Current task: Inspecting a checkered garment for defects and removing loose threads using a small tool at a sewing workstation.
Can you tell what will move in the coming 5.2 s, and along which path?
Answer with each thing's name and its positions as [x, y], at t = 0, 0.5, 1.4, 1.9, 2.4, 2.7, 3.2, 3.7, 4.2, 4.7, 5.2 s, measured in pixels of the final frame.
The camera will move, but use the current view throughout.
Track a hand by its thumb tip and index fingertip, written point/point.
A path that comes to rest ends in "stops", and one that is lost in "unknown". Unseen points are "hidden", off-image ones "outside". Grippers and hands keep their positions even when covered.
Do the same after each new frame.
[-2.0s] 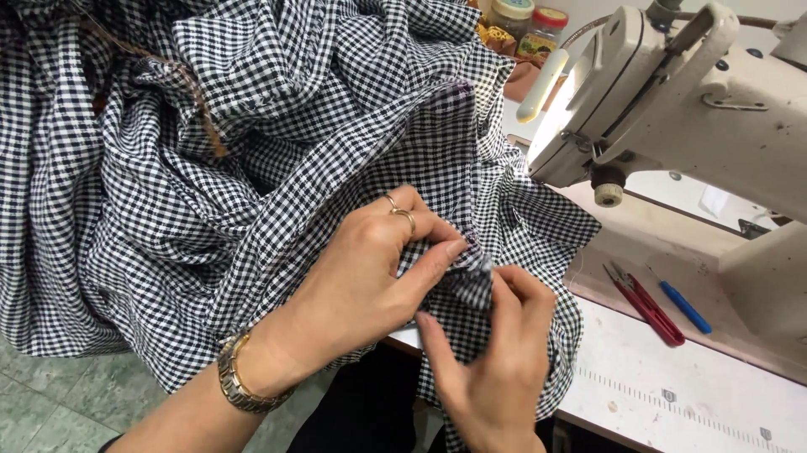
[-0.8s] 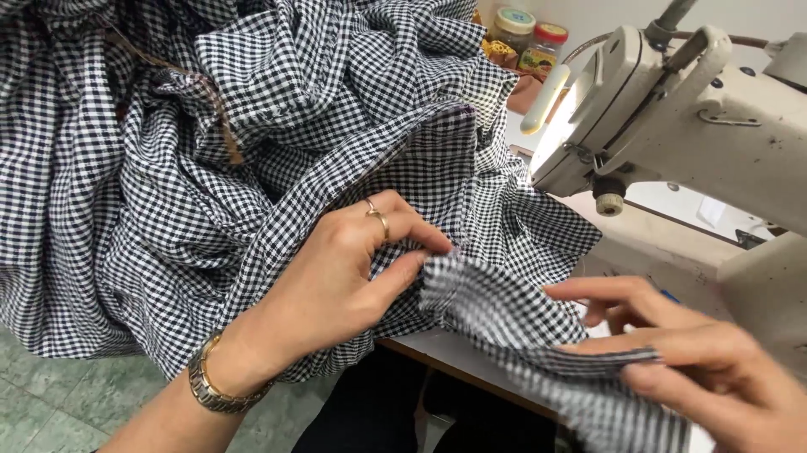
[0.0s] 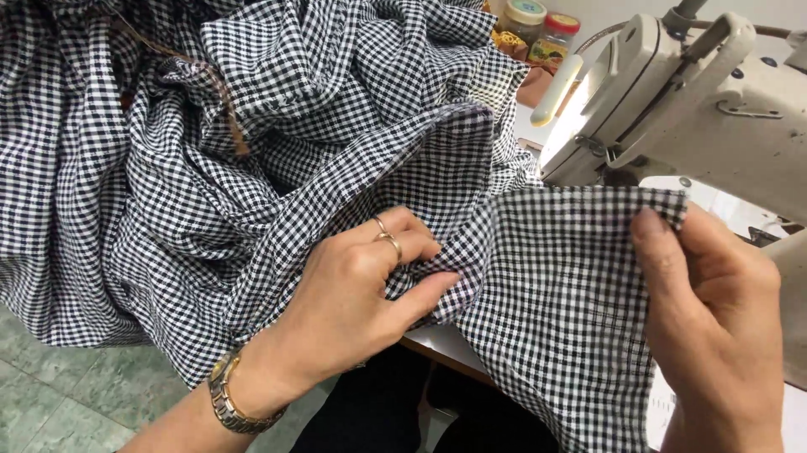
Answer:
black-and-white checkered garment: [454, 220] [444, 225] [443, 239] [441, 238] [441, 239] [442, 239] [441, 241] [439, 237] [442, 239] [436, 240] [445, 241]
left hand: [455, 282]/[438, 257] [461, 305]/[454, 290] [420, 293]/[453, 284] [426, 299]/[454, 288] [433, 308]/[448, 289] [432, 296]/[431, 291] [437, 364]/[435, 296] [435, 304]/[450, 256] [415, 293]/[456, 292] [450, 350]/[458, 259] [479, 320]/[492, 280]
right hand: [643, 216]/[631, 251] [497, 327]/[512, 236] [462, 342]/[451, 319] [467, 340]/[464, 327] [505, 321]/[490, 302] [485, 323]/[483, 312] [478, 318]/[482, 312] [474, 345]/[491, 307] [490, 334]/[479, 320] [472, 339]/[470, 315] [512, 356]/[515, 349]

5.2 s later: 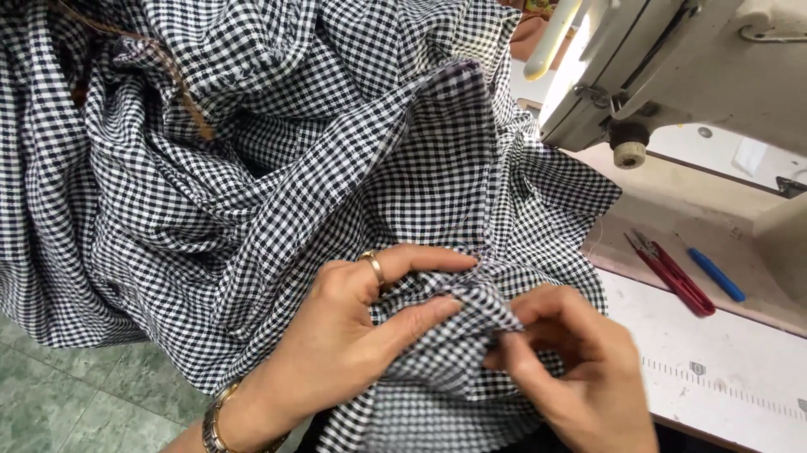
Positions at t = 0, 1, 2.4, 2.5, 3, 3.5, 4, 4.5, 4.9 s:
black-and-white checkered garment: [422, 220] [448, 221] [447, 198] [446, 198] [447, 199] [454, 198] [455, 197] [457, 202] [454, 209]
left hand: [457, 305]/[470, 260] [495, 309]/[493, 282] [504, 340]/[502, 297] [497, 343]/[497, 296] [494, 327]/[490, 304] [495, 327]/[490, 306] [495, 329]/[490, 305] [500, 317]/[493, 303] [501, 307]/[493, 294]
right hand: [503, 338]/[506, 330] [514, 327]/[516, 313] [519, 327]/[518, 312] [518, 327]/[517, 311] [520, 326]/[519, 314] [522, 326]/[520, 316] [522, 326]/[521, 318] [521, 325]/[519, 319] [510, 326]/[500, 302]

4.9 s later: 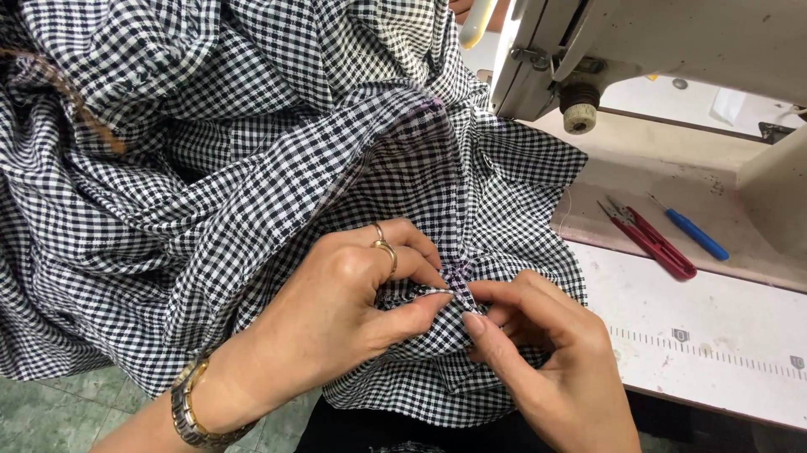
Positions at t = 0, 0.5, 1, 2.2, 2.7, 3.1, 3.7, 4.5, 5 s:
black-and-white checkered garment: [397, 201] [399, 203] [396, 204] [391, 205] [390, 198] [390, 203] [388, 226] [385, 221] [366, 237]
left hand: [451, 303]/[444, 288] [443, 294]/[435, 283] [445, 290]/[431, 280] [442, 287]/[436, 281] [432, 276]/[424, 272] [438, 290]/[434, 281] [380, 357]/[394, 316] [327, 338]/[352, 295] [270, 388]/[274, 361]
right hand: [469, 319]/[459, 294] [460, 314]/[457, 291] [460, 308]/[459, 294] [462, 311]/[456, 290] [469, 317]/[459, 292] [456, 305]/[453, 293] [474, 297]/[467, 292] [476, 308]/[467, 299] [480, 297]/[471, 287]

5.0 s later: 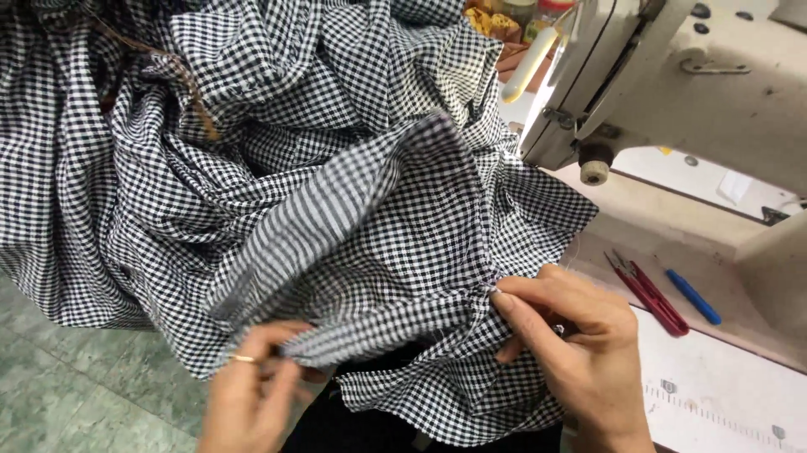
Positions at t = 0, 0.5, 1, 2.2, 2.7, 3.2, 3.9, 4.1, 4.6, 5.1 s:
black-and-white checkered garment: [403, 239] [397, 196] [388, 211] [364, 189] [363, 192] [364, 193] [366, 195] stops
left hand: [291, 362]/[299, 338] [375, 15]/outside [413, 147]/[430, 101] [409, 266]/[394, 244] [405, 271]/[395, 249] [406, 259]/[400, 247] [409, 271]/[398, 254] [405, 258]/[403, 254] [406, 258]/[398, 255] [412, 265]/[402, 253]
right hand: [497, 299]/[490, 290] [477, 292]/[471, 292] [438, 251]/[429, 251] [419, 261]/[414, 257] [415, 265]/[412, 260] [417, 266]/[414, 261] stops

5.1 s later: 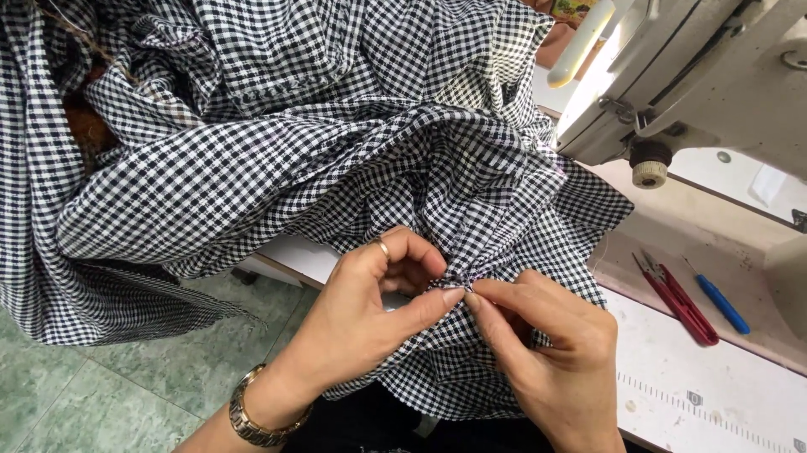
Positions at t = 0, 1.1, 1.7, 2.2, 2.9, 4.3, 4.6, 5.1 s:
black-and-white checkered garment: [410, 211] [421, 196] [435, 201] [444, 204] [429, 195] stops
left hand: [458, 296]/[444, 278] [460, 295]/[452, 282] [446, 273]/[445, 258] [454, 291]/[456, 277] [450, 298]/[457, 285] [450, 304]/[446, 278] [447, 302]/[448, 282] [445, 308]/[448, 283]
right hand: [469, 298]/[468, 291] [468, 299]/[472, 290] [482, 342]/[480, 323] [478, 326]/[479, 306] [466, 310]/[470, 300] [463, 309]/[467, 305] [459, 317]/[465, 306] [464, 316]/[466, 313]

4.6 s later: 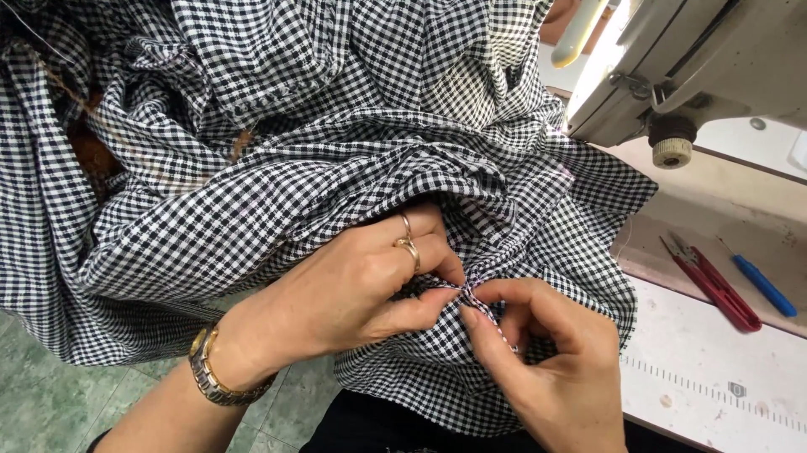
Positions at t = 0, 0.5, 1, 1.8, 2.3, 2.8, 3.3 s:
black-and-white checkered garment: [422, 193] [425, 194] [425, 197] [425, 195] [421, 195] [411, 193] [406, 190]
left hand: [451, 299]/[452, 279] [449, 306]/[452, 280] [439, 282]/[441, 268] [441, 296]/[454, 282] [442, 300]/[451, 283] [438, 299]/[450, 283] [419, 288]/[416, 248]
right hand: [467, 313]/[473, 302] [472, 312]/[473, 309] [465, 352]/[483, 328] [482, 336]/[506, 317] [467, 304]/[463, 289] [462, 299]/[458, 297] [465, 293]/[463, 298]

